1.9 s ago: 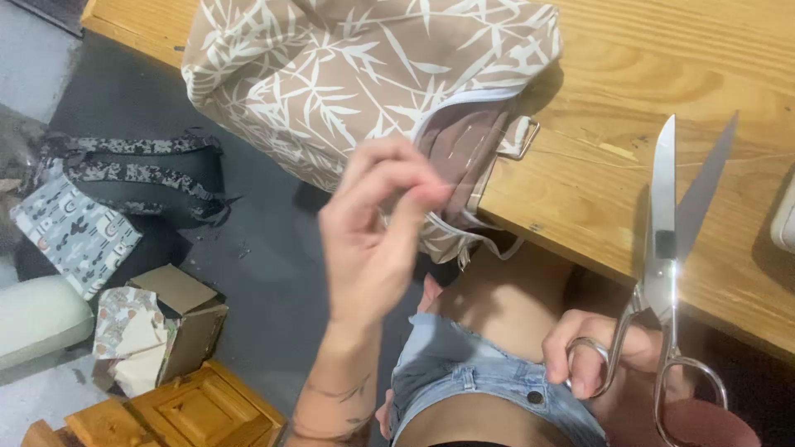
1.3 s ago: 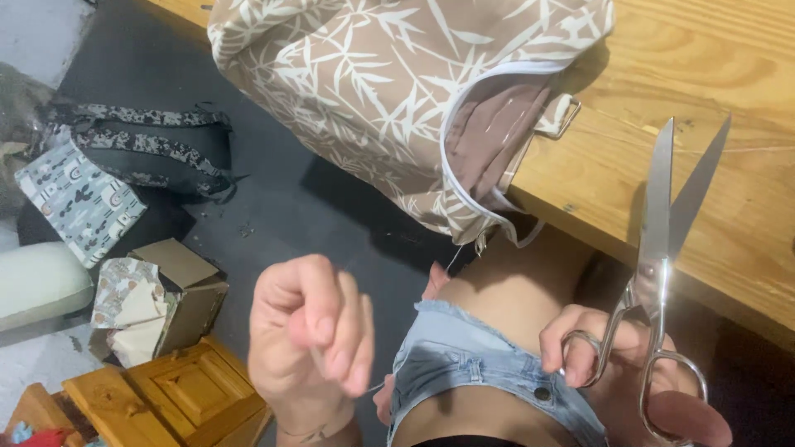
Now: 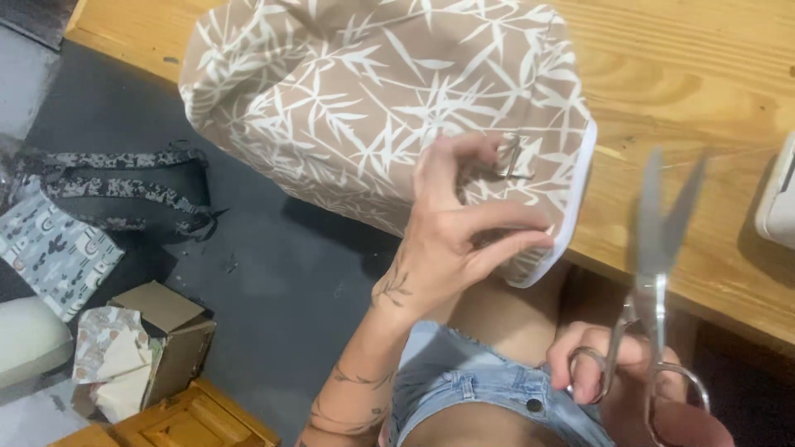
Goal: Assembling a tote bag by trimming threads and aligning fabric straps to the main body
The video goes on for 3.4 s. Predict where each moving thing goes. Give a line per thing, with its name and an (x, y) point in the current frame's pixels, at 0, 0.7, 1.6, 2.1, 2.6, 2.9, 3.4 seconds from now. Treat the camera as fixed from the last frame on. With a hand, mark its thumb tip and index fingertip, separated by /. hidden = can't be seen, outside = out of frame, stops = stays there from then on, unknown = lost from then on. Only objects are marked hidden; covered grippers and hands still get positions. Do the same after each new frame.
beige leaf-print tote bag: (391, 112) (386, 111) (423, 89) (408, 60) (387, 58) (374, 71) (373, 53)
large metal scissors: (648, 292) (598, 294) (653, 307) (660, 283) (645, 288) (624, 282) (616, 290)
left hand: (548, 241)/(539, 216) (532, 243)/(501, 123) outside/(570, 34) (439, 109)/(438, 133) (320, 107)/(329, 88) (251, 91)/(264, 101) (515, 65)/(535, 72)
right hand: (727, 438)/(669, 406) (687, 403)/(566, 394) (770, 437)/(590, 410) (774, 400)/(606, 389) (751, 397)/(595, 389) (738, 398)/(582, 385) (719, 408)/(576, 389)

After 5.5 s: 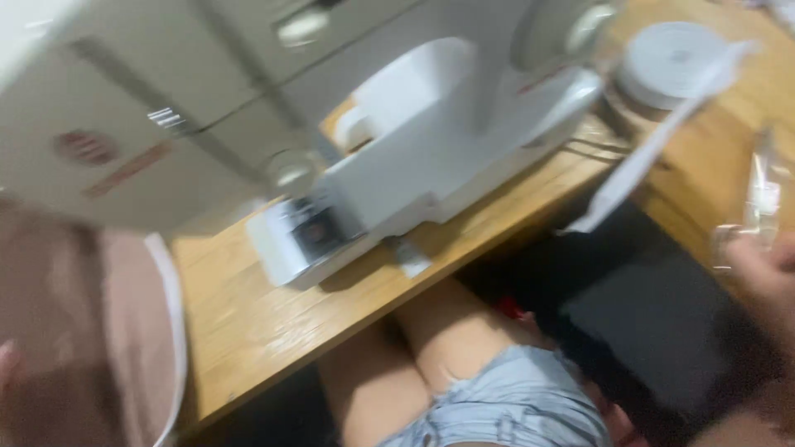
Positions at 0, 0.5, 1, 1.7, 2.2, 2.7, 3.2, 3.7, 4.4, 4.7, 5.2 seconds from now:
beige leaf-print tote bag: (81, 323) (55, 364) (46, 408) (61, 357) outside hidden outside outside outside outside outside
left hand: (71, 298)/(65, 296) outside/(40, 385) outside (101, 438)/outside outside unknown

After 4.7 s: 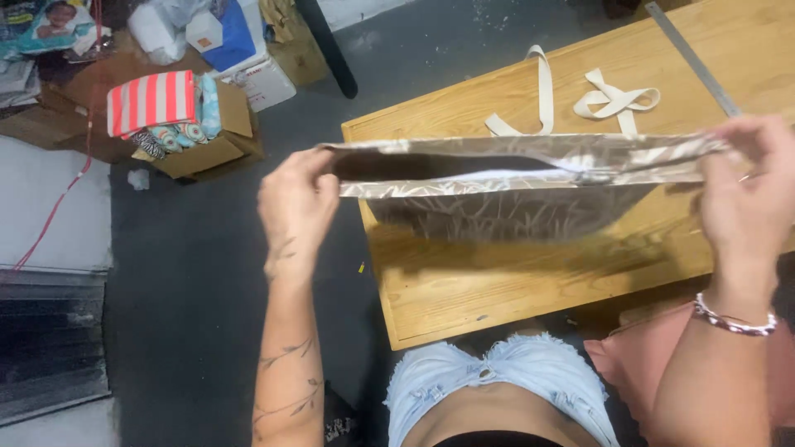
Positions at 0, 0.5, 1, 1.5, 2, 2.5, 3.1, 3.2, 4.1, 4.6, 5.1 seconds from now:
beige leaf-print tote bag: (515, 186) (471, 187) (474, 191) (456, 193) (459, 186) stops
cream webbing strap: (617, 102) (617, 102) (617, 102) (617, 102) (615, 105) (698, 138) (679, 136) (639, 159) (487, 227) (526, 227) (520, 260)
cream webbing strap: (544, 112) (544, 112) (544, 112) (544, 112) (544, 112) (563, 94) (603, 167) stops
left hand: (321, 177)/(339, 152) (386, 272)/(384, 271) (418, 283)/(419, 277) (438, 277)/(430, 274) (528, 165)/(524, 160) (575, 115)/(582, 116) (601, 166)/(584, 149) (588, 185)/(576, 168) (436, 300)/(444, 297) (383, 319)/(385, 316) (399, 316)/(398, 317)
right hand: (714, 156)/(718, 137) (569, 253)/(569, 245) (526, 273)/(525, 262) (541, 222)/(542, 222) (631, 164)/(630, 160) (771, 114)/(778, 121) (687, 128)/(689, 129) (631, 154)/(650, 152) (521, 175)/(524, 167) (635, 161)/(640, 154) (641, 220)/(651, 223)

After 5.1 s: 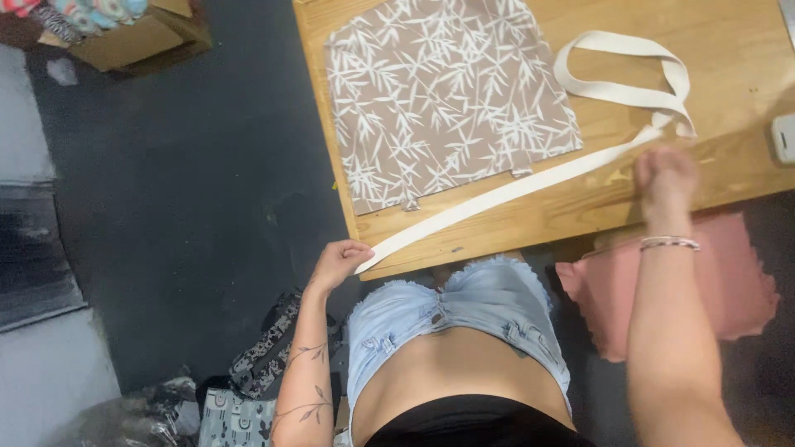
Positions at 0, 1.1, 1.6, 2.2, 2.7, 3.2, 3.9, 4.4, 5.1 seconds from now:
cream webbing strap: (509, 194) (516, 187) (518, 189) (508, 193) (499, 185) (459, 202) (470, 215) (413, 252) (508, 278)
left hand: (371, 254)/(370, 254) (363, 245)/(362, 242) (371, 249)/(367, 243) (452, 227)/(441, 216) (478, 223)/(472, 202) (458, 229)/(459, 188) (446, 219)/(453, 200) (389, 223)/(395, 199) (341, 290)/(354, 285)
right hand: (654, 148)/(665, 153) (591, 240)/(604, 237) (495, 229)/(510, 223) (459, 209)/(460, 202) (487, 203)/(486, 201) (583, 213)/(579, 216) (540, 271)/(576, 233) (503, 240)/(506, 215) (624, 270)/(614, 287)

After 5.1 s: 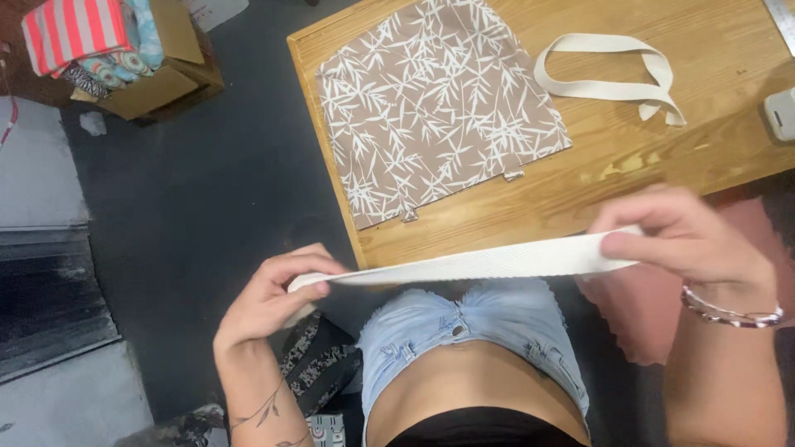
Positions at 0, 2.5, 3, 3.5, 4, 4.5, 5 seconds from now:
cream webbing strap: (478, 263) (421, 242) (446, 214) (498, 189) (490, 244) (519, 236) (508, 237)
left hand: (332, 289)/(344, 285) (103, 317)/(114, 344) (188, 274)/(199, 274) (259, 241)/(241, 226) (387, 232)/(380, 218) (413, 237)/(407, 228) (409, 232)/(401, 228)

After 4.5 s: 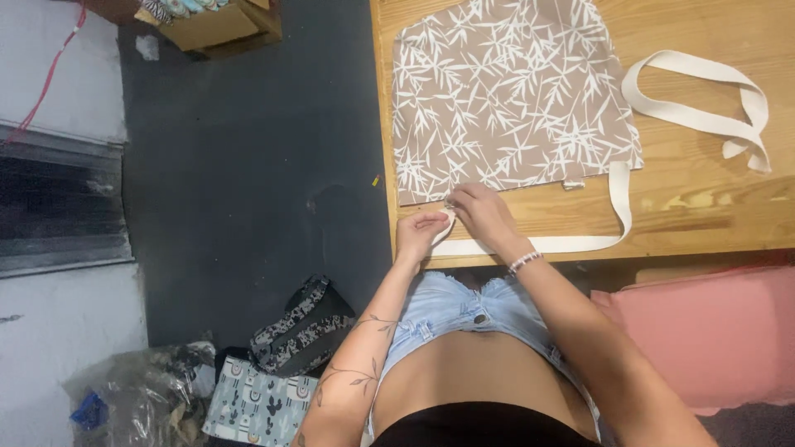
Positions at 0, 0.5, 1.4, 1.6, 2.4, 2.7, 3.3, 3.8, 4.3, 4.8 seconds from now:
cream webbing strap: (559, 245) (548, 244) (560, 241) (558, 241) (553, 236) (553, 235) (547, 233) stops
left hand: (450, 223)/(446, 213) (447, 217)/(439, 211) (450, 203)/(443, 193) (456, 214)/(444, 198) (444, 188)/(447, 183) (444, 195)/(447, 186) (450, 195)/(450, 186) (445, 188)/(451, 179) (449, 194)/(451, 189) (449, 201)/(452, 187)
right hand: (454, 210)/(451, 202) (451, 186)/(447, 183) (459, 200)/(451, 196) (459, 204)/(452, 198) (459, 198)/(459, 185) (457, 197)/(457, 187) (457, 208)/(454, 186) (461, 203)/(474, 199) (453, 203)/(467, 201) (466, 184)/(465, 184)

